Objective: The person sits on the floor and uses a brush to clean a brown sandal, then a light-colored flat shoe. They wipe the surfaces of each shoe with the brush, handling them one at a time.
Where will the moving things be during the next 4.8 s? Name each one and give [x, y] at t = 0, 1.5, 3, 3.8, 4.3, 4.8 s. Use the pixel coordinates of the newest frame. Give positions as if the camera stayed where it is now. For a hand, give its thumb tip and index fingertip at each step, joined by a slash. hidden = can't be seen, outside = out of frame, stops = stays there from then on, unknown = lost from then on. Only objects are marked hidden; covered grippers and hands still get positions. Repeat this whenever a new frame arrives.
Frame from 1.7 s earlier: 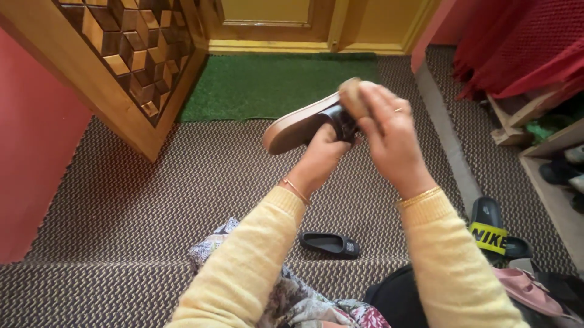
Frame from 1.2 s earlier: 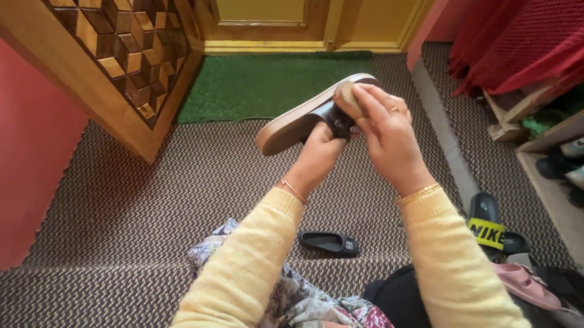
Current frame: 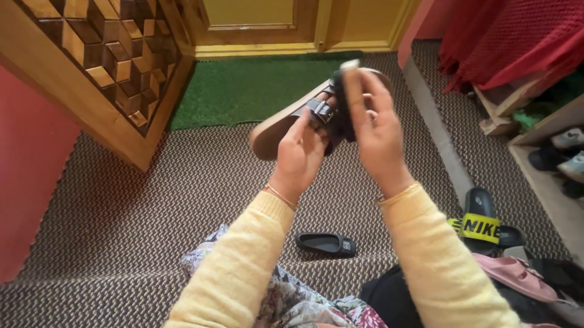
brown buckled sandal: [312, 114] [283, 119] [291, 109] [287, 116] [287, 115] [285, 110]
wooden shoe brush: [351, 98] [320, 116] [313, 118] [366, 106] [357, 104] [362, 93]
left hand: [304, 109]/[328, 95] [271, 104]/[305, 89] [280, 102]/[312, 89] [279, 106]/[301, 87] [250, 107]/[290, 84] [235, 106]/[280, 77]
right hand: [354, 104]/[357, 77] [315, 138]/[320, 103] [308, 139]/[315, 101] [356, 115]/[369, 81] [355, 115]/[357, 83] [362, 106]/[364, 71]

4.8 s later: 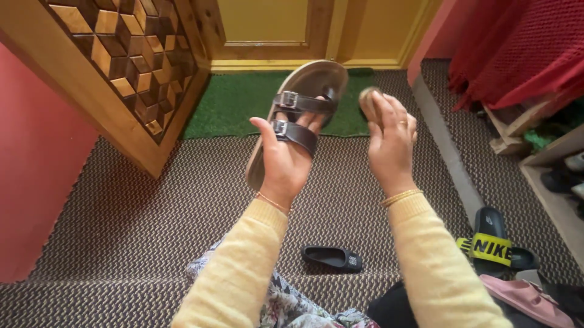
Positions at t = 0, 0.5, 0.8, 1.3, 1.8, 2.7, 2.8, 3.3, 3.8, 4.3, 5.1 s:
brown buckled sandal: [297, 122] [308, 122] [306, 124] [302, 122] [315, 132] [291, 119] [289, 120] [282, 114] [336, 132] [323, 150] [320, 157]
wooden shoe brush: [372, 108] [377, 113] [359, 111] [345, 119] [365, 104] [318, 151] [321, 151] [326, 152] [404, 106] [370, 106] [365, 122]
left hand: [251, 117]/[294, 92] [260, 118]/[300, 99] [264, 118]/[305, 94] [253, 119]/[295, 97] [305, 116]/[339, 104] [248, 114]/[278, 90] [248, 116]/[274, 92] [240, 114]/[266, 86] [294, 122]/[331, 107] [363, 166]/[364, 146] [357, 171]/[357, 158]
right hand: [372, 121]/[374, 88] [375, 119]/[386, 89] [357, 124]/[363, 96] [340, 134]/[349, 104] [362, 117]/[369, 90] [318, 162]/[324, 132] [319, 159]/[325, 131] [328, 163]/[327, 138] [398, 112]/[418, 81] [373, 124]/[369, 94] [379, 126]/[355, 111]

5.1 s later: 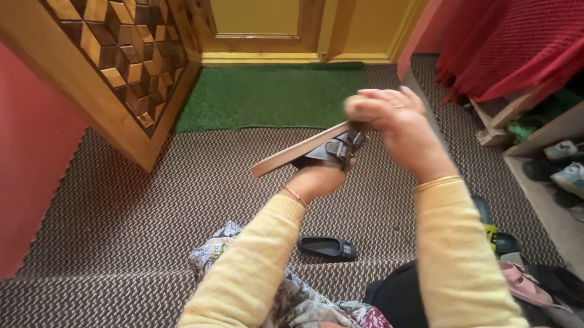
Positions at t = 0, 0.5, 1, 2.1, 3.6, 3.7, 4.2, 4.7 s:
brown buckled sandal: [315, 149] [312, 151] [324, 151] [322, 114] [324, 113] [307, 112] [329, 116] [312, 117]
wooden shoe brush: [361, 111] [354, 116] [374, 109] [343, 105] [313, 124] [316, 131] [312, 123] [362, 113]
left hand: [352, 161]/[351, 149] [350, 164]/[348, 157] [358, 164]/[359, 144] [297, 105]/[333, 92] [274, 105]/[314, 85] [255, 105]/[293, 81] [280, 111]/[326, 91] [261, 106]/[297, 85]
right hand: [375, 115]/[351, 100] [373, 122]/[344, 111] [386, 121]/[370, 108] [344, 128]/[349, 99] [317, 147]/[320, 118] [318, 152]/[321, 123] [319, 146]/[320, 118] [360, 121]/[376, 97]

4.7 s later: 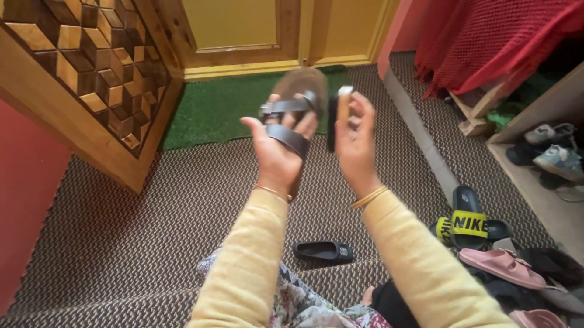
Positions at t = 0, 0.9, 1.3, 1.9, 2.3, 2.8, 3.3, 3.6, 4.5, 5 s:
brown buckled sandal: [292, 126] [293, 134] [288, 130] [306, 126] [308, 141] [274, 135] [294, 162] [322, 164] [352, 161] [352, 163]
brown buckled sandal: hidden hidden hidden hidden hidden [373, 186] [373, 186] [373, 186] [373, 200] [375, 197]
wooden shoe brush: [340, 118] [336, 118] [342, 110] [357, 129] [329, 124] [320, 121] [450, 167] [421, 192] [437, 191] hidden
left hand: [241, 120]/[275, 95] [276, 123]/[293, 97] [263, 117]/[284, 93] [258, 121]/[289, 99] [269, 131]/[304, 109] [237, 132]/[266, 110] [309, 134]/[314, 137] [334, 128]/[343, 137] [356, 190]/[351, 182] [356, 175]/[355, 168]
right hand: [339, 126]/[353, 101] [332, 133]/[339, 106] [336, 127]/[346, 103] [348, 133]/[365, 108] [337, 146]/[333, 119] [319, 135]/[321, 110] [461, 155]/[465, 147] [421, 188]/[446, 181] [436, 186]/[459, 182] [429, 175]/[463, 158]

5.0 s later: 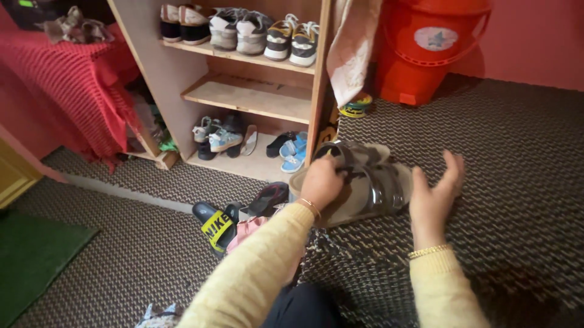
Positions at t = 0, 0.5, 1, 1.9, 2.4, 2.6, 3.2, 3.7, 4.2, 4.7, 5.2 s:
brown buckled sandal: [339, 162] [305, 142] [301, 141] [293, 115] [296, 97] [301, 93] [351, 65] stops
brown buckled sandal: [363, 194] [343, 156] [341, 150] [331, 117] [334, 100] [339, 95] [382, 74] stops
wooden shoe brush: hidden hidden hidden hidden hidden hidden hidden hidden [496, 175] [474, 131] [340, 128]
pink sandal: [529, 309] [529, 309] [529, 309] [529, 309] [529, 309] [529, 309] [529, 309] [529, 309] [529, 309] [529, 309] [333, 176]
left hand: [344, 174]/[343, 167] [321, 143]/[315, 141] [322, 139]/[320, 132] [328, 161]/[312, 140] [330, 136]/[314, 118] [335, 133]/[322, 113] [326, 167]/[322, 143] [325, 195]/[326, 177] [319, 170]/[322, 161] [316, 174]/[312, 174] [334, 179]/[325, 176]
right hand: [414, 171]/[446, 153] [357, 138]/[368, 109] [357, 171]/[358, 133] [332, 202]/[325, 182] [333, 197]/[327, 179] [339, 192]/[335, 177] [366, 168]/[347, 132] [358, 159]/[347, 133] [488, 161]/[524, 138] [466, 135]/[496, 104] [340, 134]/[348, 92]

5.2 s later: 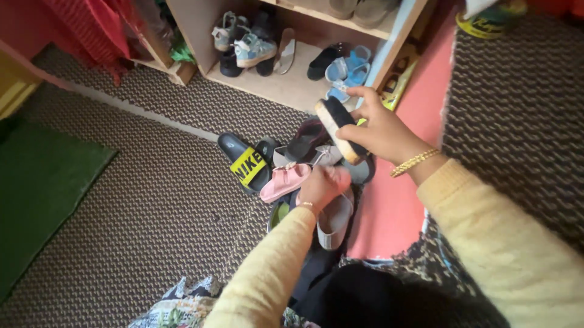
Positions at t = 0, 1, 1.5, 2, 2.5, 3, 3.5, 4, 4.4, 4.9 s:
wooden shoe brush: [340, 129] [401, 98] [503, 120] [346, 154] [344, 160] [331, 154] [344, 134] [353, 123] [332, 132] [350, 123]
light gray flat shoe: [335, 219] [344, 182] [289, 155] [296, 182] [296, 202] [285, 199] [290, 179] [297, 171] [289, 178] [303, 162]
pink sandal: [334, 179] [557, 291] stops
left hand: [334, 180]/[325, 176] [325, 174]/[343, 170] [291, 124]/[313, 124] [309, 140]/[331, 138] [307, 160]/[346, 158] [316, 156]/[339, 150] [320, 147]/[341, 137] [297, 135]/[340, 129] [305, 137]/[336, 131] [281, 127]/[339, 120]
right hand: [341, 136]/[348, 93] [411, 107]/[424, 71] [522, 111]/[495, 108] [343, 146]/[348, 129] [343, 178]/[356, 153] [340, 163]/[347, 135] [343, 151]/[348, 121] [338, 142]/[345, 119] stops

